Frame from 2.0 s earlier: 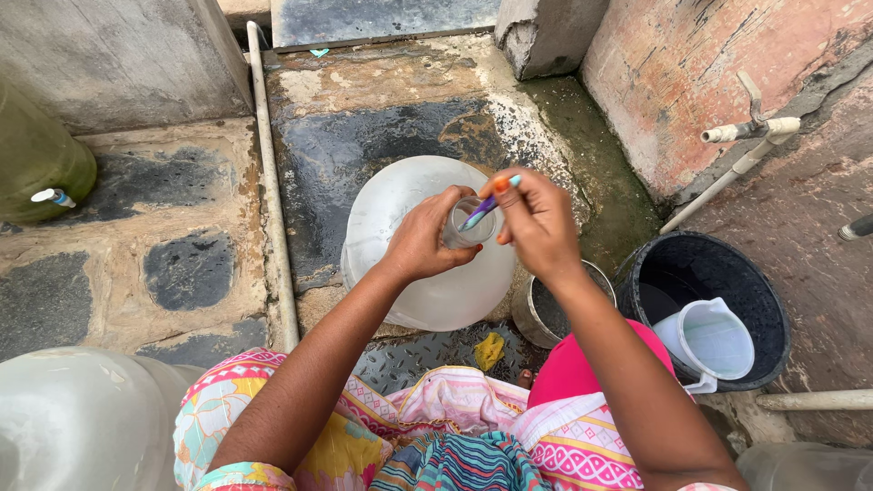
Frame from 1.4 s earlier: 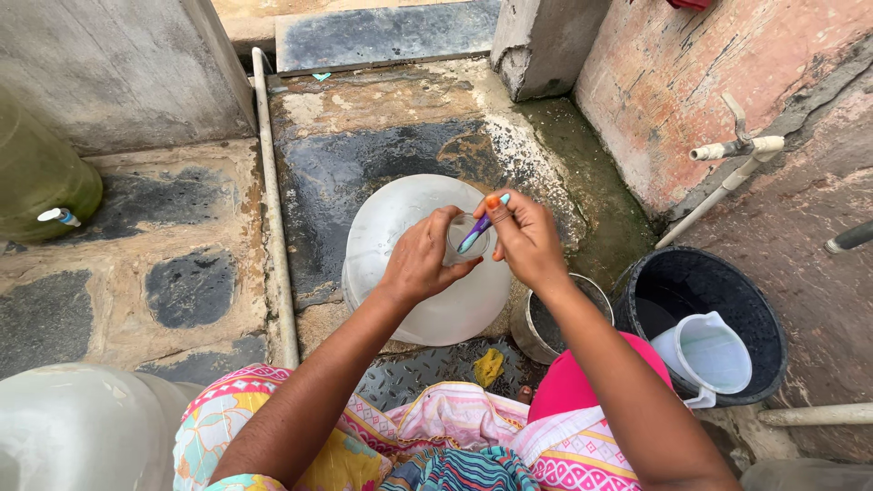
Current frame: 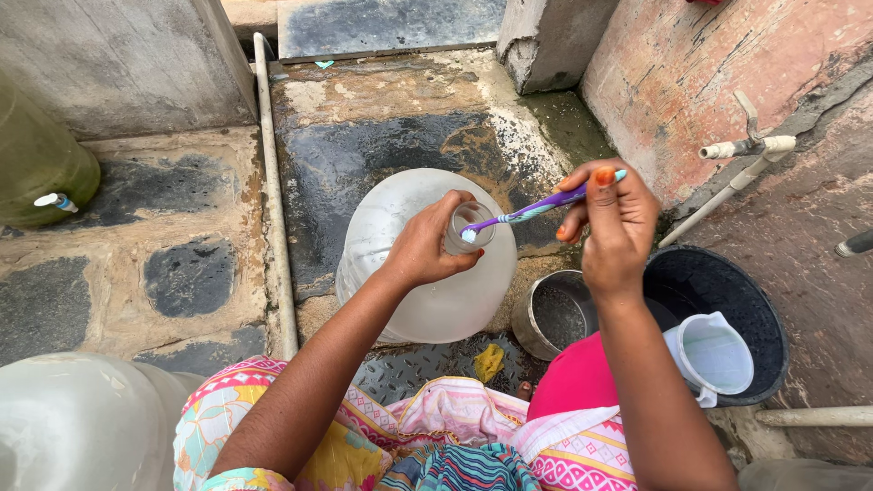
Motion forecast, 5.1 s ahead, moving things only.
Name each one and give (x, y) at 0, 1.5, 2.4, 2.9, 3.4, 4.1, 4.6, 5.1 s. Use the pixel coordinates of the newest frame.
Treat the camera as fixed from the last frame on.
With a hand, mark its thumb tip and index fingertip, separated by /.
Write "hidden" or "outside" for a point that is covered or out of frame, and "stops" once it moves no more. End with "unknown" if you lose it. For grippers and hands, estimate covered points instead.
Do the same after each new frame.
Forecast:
purple and teal toothbrush: (543, 206) (519, 205) (476, 219) (473, 224) (474, 224) (488, 209) stops
right hand: (603, 176)/(572, 189) (558, 174)/(533, 190) (486, 184)/(475, 203) (474, 187)/(469, 212) (481, 195)/(474, 212) (507, 171)/(494, 191) (503, 177)/(490, 193) (503, 181)/(488, 191)

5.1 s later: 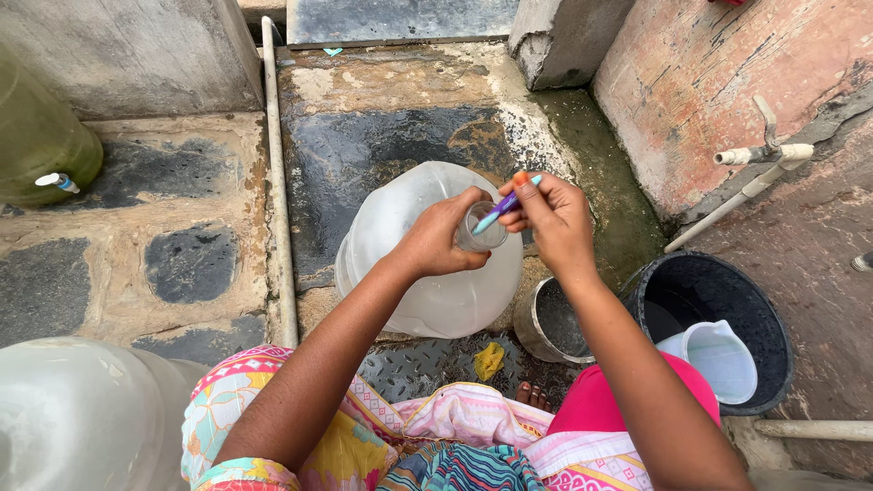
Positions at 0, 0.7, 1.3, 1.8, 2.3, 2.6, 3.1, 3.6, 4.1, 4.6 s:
large translucent plastic water jug: (430, 251) (442, 258) (454, 247) (442, 269) (448, 246) (442, 261) (450, 260) (439, 262) (447, 276) (444, 256)
purple and teal toothbrush: (501, 209) (505, 222) (496, 221) (496, 260) (497, 212) (500, 236) (496, 240) (492, 244) (491, 281) (498, 243)
left hand: (484, 259)/(488, 206) (491, 278)/(503, 223) (493, 266)/(488, 209) (466, 305)/(499, 257) (495, 260)/(471, 205) (475, 281)/(489, 221) (483, 299)/(493, 250) (472, 288)/(486, 234) (470, 313)/(491, 285) (486, 287)/(490, 233)
right hand: (522, 179)/(505, 189) (529, 190)/(507, 209) (508, 188)/(497, 206) (502, 231)/(498, 245) (528, 181)/(502, 197) (522, 202)/(504, 225) (474, 282)/(476, 267) (507, 210)/(495, 228) (488, 262)/(490, 273) (510, 210)/(500, 226)

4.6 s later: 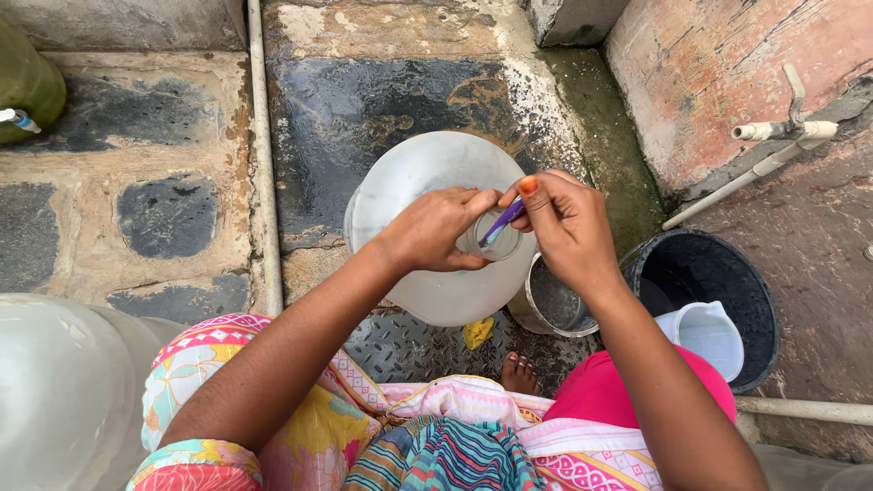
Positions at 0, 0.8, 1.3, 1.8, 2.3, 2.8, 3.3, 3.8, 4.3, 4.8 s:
large translucent plastic water jug: (441, 229) (453, 228) (449, 216) (443, 237) (449, 226) (450, 222) (452, 236) (439, 213) (430, 203) (433, 193)
purple and teal toothbrush: (503, 220) (510, 203) (513, 194) (492, 247) (505, 205) (488, 235) (516, 239) (629, 220) (549, 292) (549, 292)
yellow scrubbing cloth: (477, 331) (477, 331) (477, 331) (477, 331) (477, 331) (477, 331) (477, 331) (477, 331) (477, 331) (479, 313)
left hand: (484, 264)/(493, 206) (492, 263)/(495, 193) (495, 225)/(490, 166) (462, 270)/(497, 224) (491, 260)/(506, 191) (476, 260)/(505, 185) (466, 287)/(498, 239) (448, 247)/(475, 195) (459, 207)/(455, 152) (457, 204)/(461, 143)
right hand: (520, 184)/(506, 200) (487, 242)/(498, 232) (556, 159)/(522, 182) (491, 225)/(500, 226) (534, 165)/(509, 192) (488, 214)/(496, 219) (554, 181)/(529, 215) (685, 187)/(665, 195) (505, 319)/(497, 316) (478, 326)/(487, 321)

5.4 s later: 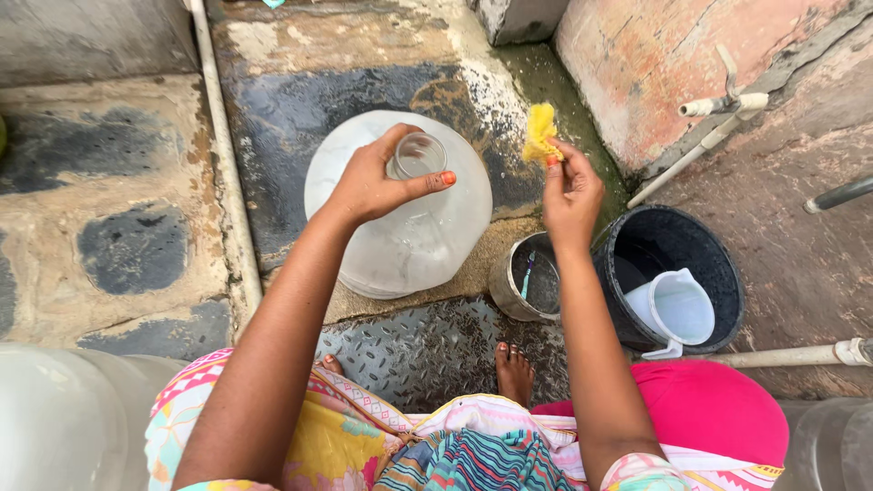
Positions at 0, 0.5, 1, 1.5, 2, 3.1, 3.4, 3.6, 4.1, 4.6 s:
large translucent plastic water jug: (398, 205) (406, 233) (407, 223) (407, 225) (406, 223) (383, 214) (375, 217) (375, 218) (371, 222) (355, 212)
yellow scrubbing cloth: (540, 134) (496, 173) (467, 187) (447, 192) (444, 200) (405, 204) (408, 174) (391, 187) (366, 173) (395, 146)
left hand: (446, 185)/(423, 143) (444, 212)/(432, 172) (465, 207)/(454, 173) (449, 186)/(449, 176) (453, 203)/(448, 178) (394, 168)/(393, 163) (384, 157)/(372, 137) (363, 166)/(348, 159) (347, 148)/(340, 143) (317, 142)/(311, 135)
right hand: (538, 168)/(535, 152) (516, 144)/(509, 148) (498, 165)/(481, 159) (488, 179)/(491, 159) (472, 187)/(474, 170) (416, 230)/(419, 208) (402, 216)/(413, 167) (393, 228)/(387, 180) (372, 215)/(370, 166) (410, 167)/(414, 138)

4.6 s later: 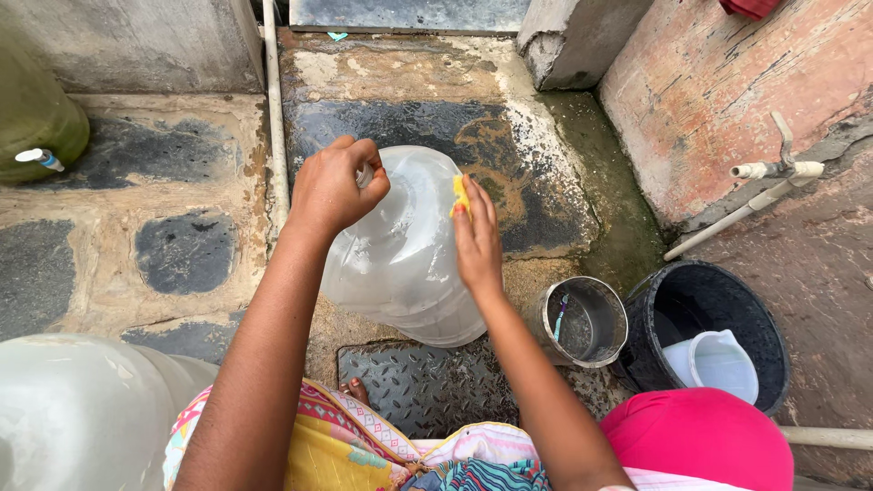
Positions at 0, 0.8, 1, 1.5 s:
large translucent plastic water jug: (404, 247) (400, 266) (392, 266) (400, 246)
yellow scrubbing cloth: (460, 195) (442, 258) (442, 205) (444, 201)
left hand: (376, 179)/(370, 171) (347, 183)/(332, 184) (346, 194)/(340, 192) (346, 194)/(331, 182)
right hand: (460, 207)/(465, 179) (440, 272)/(449, 235) (430, 223)/(451, 185) (439, 219)/(452, 185)

